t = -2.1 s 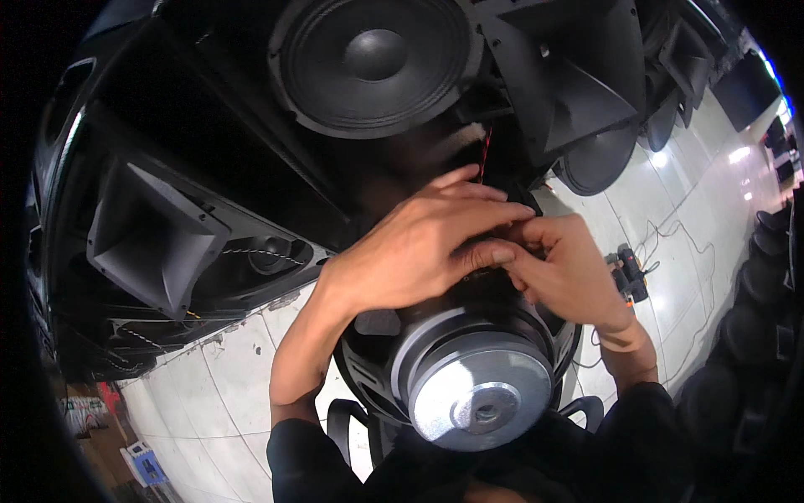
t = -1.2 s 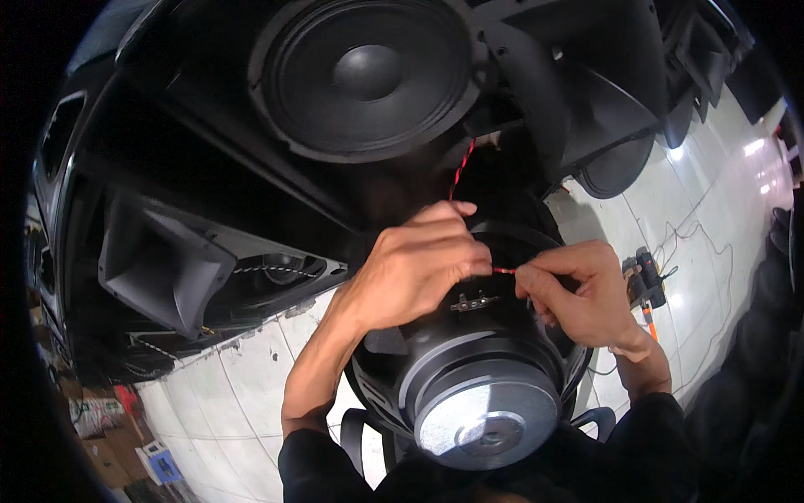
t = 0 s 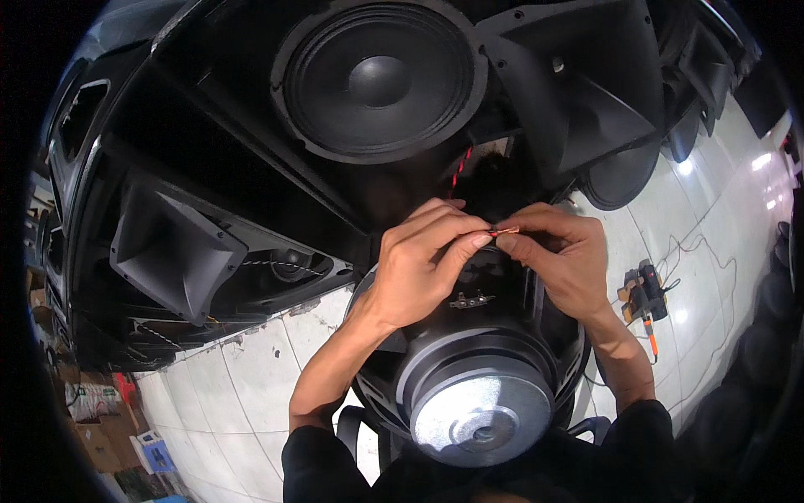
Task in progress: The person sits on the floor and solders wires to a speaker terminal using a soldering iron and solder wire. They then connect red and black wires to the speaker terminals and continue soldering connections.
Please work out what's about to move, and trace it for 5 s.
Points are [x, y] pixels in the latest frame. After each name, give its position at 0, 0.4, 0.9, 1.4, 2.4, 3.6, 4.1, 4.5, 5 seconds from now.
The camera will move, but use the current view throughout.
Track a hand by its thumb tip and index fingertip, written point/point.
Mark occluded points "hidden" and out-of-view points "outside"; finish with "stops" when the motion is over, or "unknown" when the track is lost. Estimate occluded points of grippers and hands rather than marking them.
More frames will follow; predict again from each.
red and black twisted wire: [456, 180] [465, 181] [459, 198] [457, 195] [478, 209] [461, 213] [490, 223] stops
left hand: [483, 238]/[483, 231] [484, 259]/[487, 251] [474, 247]/[479, 238] [468, 277]/[470, 263] [485, 244]/[484, 228] [480, 244]/[479, 247] [486, 274]/[474, 275] [489, 276]/[478, 282] [489, 271]/[481, 278]
right hand: [504, 246]/[500, 229] [506, 249]/[501, 238] [519, 260]/[516, 248] [527, 247]/[522, 234] [515, 286]/[511, 273] [511, 283]/[511, 270] [517, 304]/[515, 294] [514, 307]/[513, 299] [509, 293]/[507, 287]

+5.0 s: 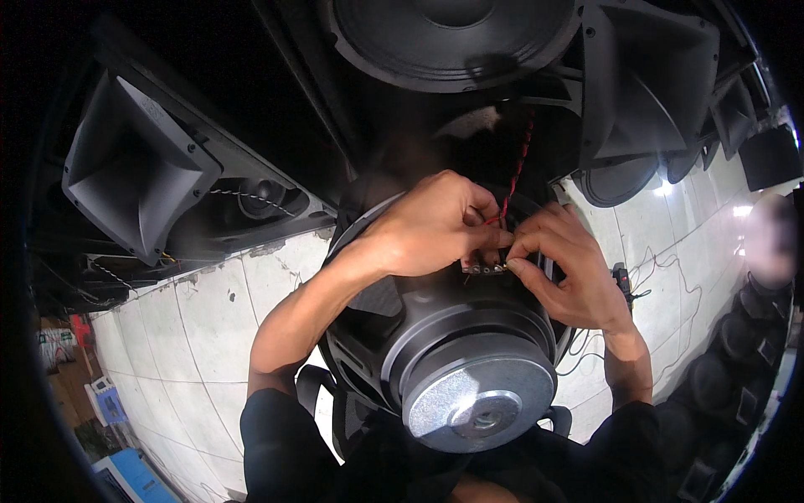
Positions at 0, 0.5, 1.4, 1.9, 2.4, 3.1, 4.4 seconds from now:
right hand: [517, 268]/[518, 261] [519, 278]/[521, 270] [515, 259]/[510, 242] [516, 279]/[513, 262] [517, 267]/[513, 264] [523, 286]/[521, 270] [509, 267]/[507, 267]

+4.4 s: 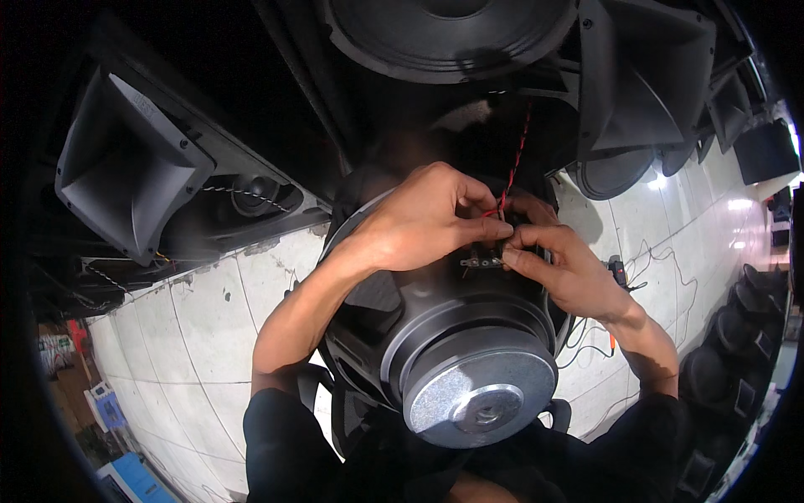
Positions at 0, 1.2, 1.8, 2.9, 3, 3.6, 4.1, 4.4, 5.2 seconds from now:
red and black twisted wire: [511, 177] [512, 147] [513, 134] [512, 136] [513, 139] [510, 140] stops
left hand: [502, 234]/[494, 229] [434, 259]/[436, 239] [440, 279]/[439, 267] [454, 285]/[447, 277] [455, 286]/[448, 277] [453, 274]/[455, 253] [435, 272]/[453, 253] [443, 279]/[461, 263] [429, 290]/[469, 274]
right hand: [508, 261]/[507, 260] [478, 232]/[469, 226] [492, 245]/[475, 244] [492, 250]/[473, 249] [491, 250]/[474, 249] [478, 238]/[479, 240] [480, 238]/[470, 242] [478, 239]/[470, 243] [486, 236]/[475, 243]

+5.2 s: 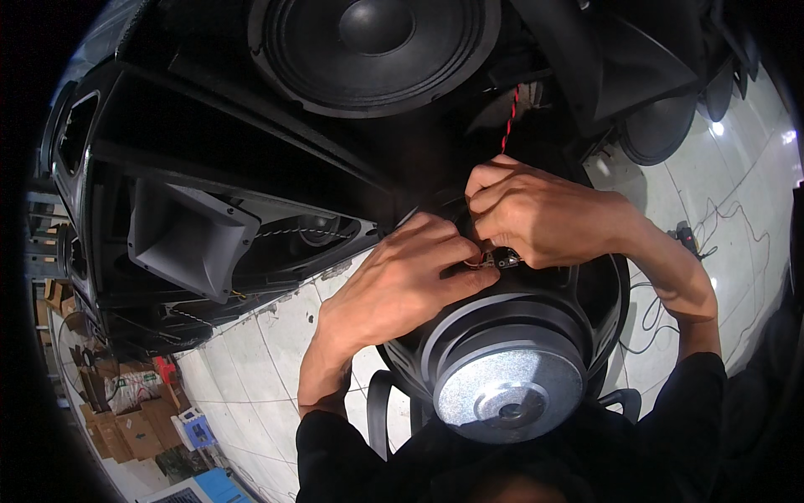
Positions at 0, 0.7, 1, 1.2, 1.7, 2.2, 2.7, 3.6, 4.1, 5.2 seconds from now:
left hand: [458, 294]/[491, 275] [464, 284]/[470, 264] [483, 297]/[481, 269] [479, 287]/[472, 267] [469, 284]/[471, 270] [476, 268]/[471, 259] [475, 265]/[474, 253] [476, 281]/[481, 260] [475, 263]/[483, 273] [459, 279]/[480, 262]
right hand: [507, 235]/[499, 243] [501, 242]/[492, 246] [502, 241]/[492, 245] [501, 243]/[491, 246] [498, 242]/[490, 245] [500, 242]/[497, 243] [496, 239]/[479, 214] [496, 238]/[483, 215] stops

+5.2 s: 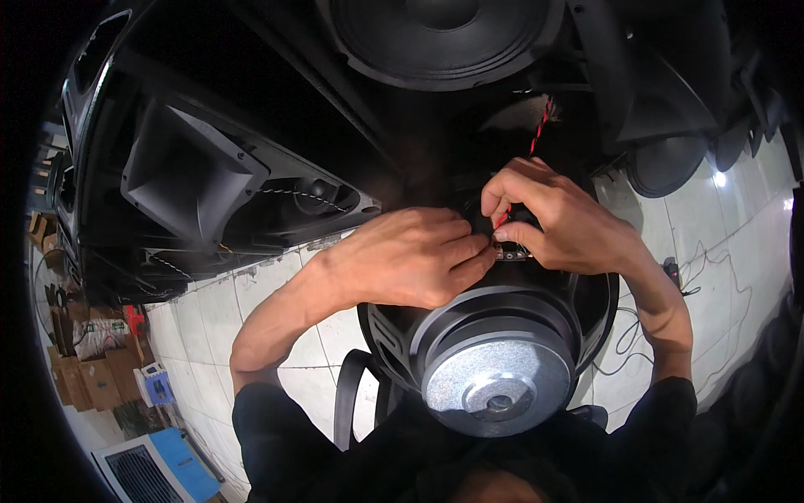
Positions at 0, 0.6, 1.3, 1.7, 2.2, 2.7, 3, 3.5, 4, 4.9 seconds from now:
red and black twisted wire: [533, 146] [530, 149] [507, 185] [516, 168] stops
blue solder wire spool: hidden hidden hidden [343, 286] [343, 286] [291, 263] [271, 260] [361, 224] [379, 250] [447, 238]
orange-handled soldering iron: hidden hidden hidden [661, 331] [661, 331] [661, 331] [661, 331] [661, 331] [686, 354] [634, 289]
left hand: [461, 266]/[486, 252] [485, 260]/[489, 250] [492, 256]/[486, 239] [364, 197]/[360, 204] [364, 299]/[362, 289] [293, 266]/[288, 255] [246, 252]/[260, 232] [315, 253]/[298, 216] [417, 285]/[376, 227] [466, 281]/[456, 235]
right hand: [507, 230]/[499, 210] [506, 234]/[498, 212] [570, 216]/[555, 179] [639, 216]/[635, 192] [663, 216]/[663, 205] [664, 262]/[665, 253] [679, 330]/[676, 333] [655, 332]/[640, 326] [695, 366]/[689, 365] [675, 302]/[657, 283]

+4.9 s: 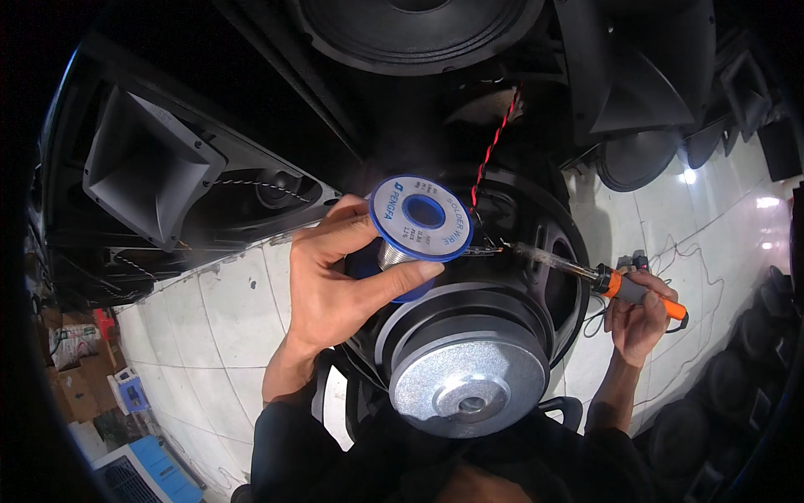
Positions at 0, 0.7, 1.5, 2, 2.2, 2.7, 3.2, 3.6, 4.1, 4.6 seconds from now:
blue solder wire spool: [412, 230] [424, 229] [438, 230] [444, 233] [445, 233] [399, 233] [416, 234] [408, 232] [406, 233] [427, 232]
orange-handled soldering iron: [611, 283] [606, 285] [599, 299] [597, 305] [594, 308] [592, 312] [595, 308] [597, 303] [611, 294] [602, 297]
left hand: [433, 276]/[422, 227] [438, 274]/[428, 228] [443, 277]/[430, 218] [445, 279]/[428, 220] [444, 280]/[431, 226] [417, 280]/[402, 235] [429, 285]/[415, 239] [426, 280]/[411, 236] [427, 280]/[410, 233] [441, 279]/[430, 233]
right hand: [650, 295]/[632, 275] [611, 302]/[632, 287] [633, 330]/[626, 305] [630, 344]/[623, 315] [627, 351]/[620, 321] [621, 353]/[619, 326] [624, 350]/[621, 321] [627, 344]/[621, 315] [640, 332]/[635, 306] [633, 334]/[622, 308]

